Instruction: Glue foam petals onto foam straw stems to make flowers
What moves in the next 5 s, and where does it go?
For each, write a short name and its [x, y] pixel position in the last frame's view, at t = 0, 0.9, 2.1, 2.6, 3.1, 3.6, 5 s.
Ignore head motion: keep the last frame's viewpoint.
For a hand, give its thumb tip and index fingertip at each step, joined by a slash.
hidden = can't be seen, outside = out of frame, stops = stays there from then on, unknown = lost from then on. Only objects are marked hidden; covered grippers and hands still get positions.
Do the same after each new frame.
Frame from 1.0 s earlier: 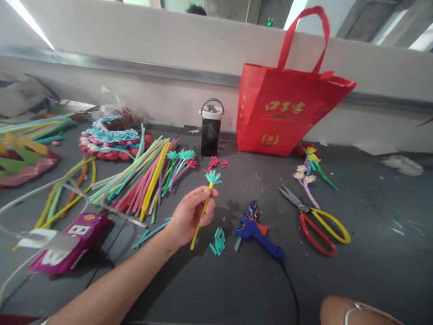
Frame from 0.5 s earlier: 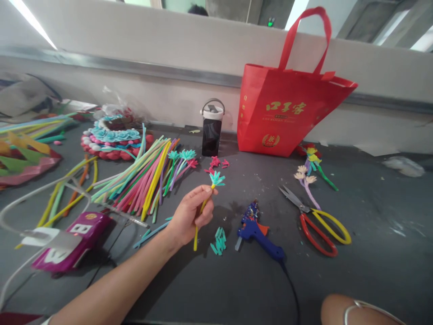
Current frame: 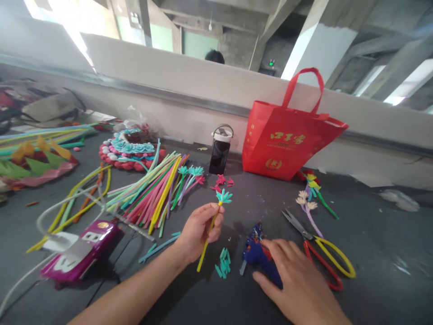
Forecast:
blue hot glue gun: [257, 253] [300, 239] [253, 230] [253, 230] [253, 230] [254, 230] [258, 231]
right hand: [260, 262]/[260, 245] [291, 255]/[277, 244] [249, 246]/[246, 241] [249, 246]/[246, 241] [249, 244]/[247, 240] [250, 244]/[248, 238] [252, 248]/[251, 238]

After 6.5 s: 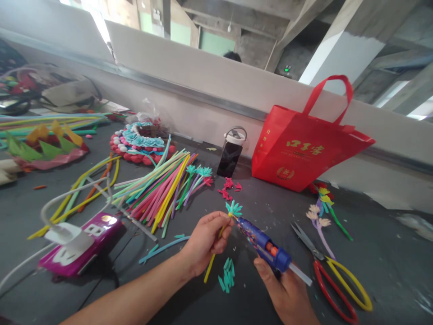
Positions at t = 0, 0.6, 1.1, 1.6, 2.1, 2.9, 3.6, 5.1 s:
yellow foam stem with teal flower head: [220, 237] [218, 235] [217, 235] [216, 237] [215, 231] [216, 235] [223, 242] [228, 251]
blue hot glue gun: [265, 246] [274, 250] [299, 250] [278, 261] [264, 269] [258, 273] stops
small teal foam petal: hidden hidden hidden hidden hidden hidden [265, 228] [249, 233]
left hand: [230, 219]/[231, 225] [228, 218]/[229, 224] [228, 217]/[229, 223] [227, 218]/[228, 224] [223, 212]/[226, 219] [228, 216]/[229, 222] [235, 224]/[236, 232] [245, 234]/[243, 243]
right hand: [258, 264]/[258, 263] [264, 268]/[258, 259] [287, 267]/[281, 252] unknown

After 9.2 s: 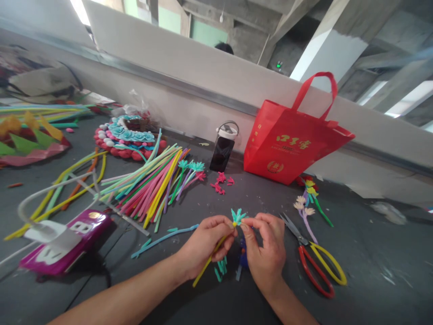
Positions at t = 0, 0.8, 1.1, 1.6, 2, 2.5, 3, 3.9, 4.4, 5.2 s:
right hand: [246, 224]/[246, 224] [246, 225]/[246, 224] [246, 225]/[246, 225] [249, 226]/[247, 214] [246, 226]/[248, 213] [244, 226]/[244, 219] [245, 226]/[242, 219] [244, 226]/[243, 228] [244, 226]/[242, 228] [247, 226]/[251, 215]

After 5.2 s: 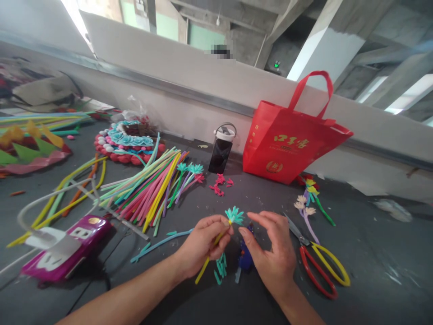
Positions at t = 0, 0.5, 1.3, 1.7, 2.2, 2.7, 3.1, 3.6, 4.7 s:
yellow foam stem with teal flower head: [219, 239] [220, 240] [219, 245] [220, 246] [218, 244] [218, 242] [218, 239] [218, 242] [209, 233]
blue hot glue gun: [246, 256] [246, 256] [246, 256] [246, 256] [246, 256] [246, 256] [246, 256] [246, 256] [278, 247]
left hand: [230, 225]/[230, 233] [233, 226]/[232, 237] [233, 232]/[232, 242] [234, 236]/[233, 243] [231, 231]/[229, 238] [229, 222]/[231, 232] [230, 220]/[233, 233] [230, 223]/[232, 235] [220, 212]/[221, 220]
right hand: [245, 228]/[249, 217] [245, 229]/[247, 215] [245, 229]/[242, 230] [244, 229]/[242, 231] [249, 228]/[247, 217] [248, 229]/[248, 219] [246, 230]/[246, 221] [247, 229]/[246, 221] [277, 263]/[268, 251]

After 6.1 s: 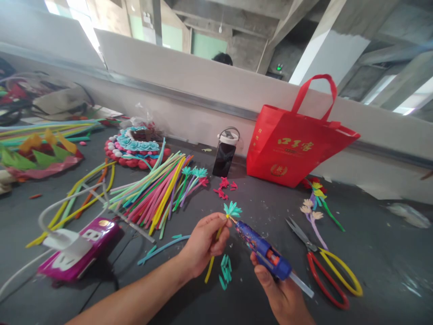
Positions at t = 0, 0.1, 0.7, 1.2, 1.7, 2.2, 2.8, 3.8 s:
blue hot glue gun: [264, 251] [264, 251] [264, 249] [264, 246] [265, 245] [277, 250] [267, 238] [290, 231]
right hand: [257, 273]/[254, 257] [256, 272]/[255, 257] [255, 271]/[253, 256] [257, 264]/[252, 255] [257, 262]/[251, 256] [269, 267]/[260, 255] [265, 242]/[270, 237] [293, 231]/[276, 233]

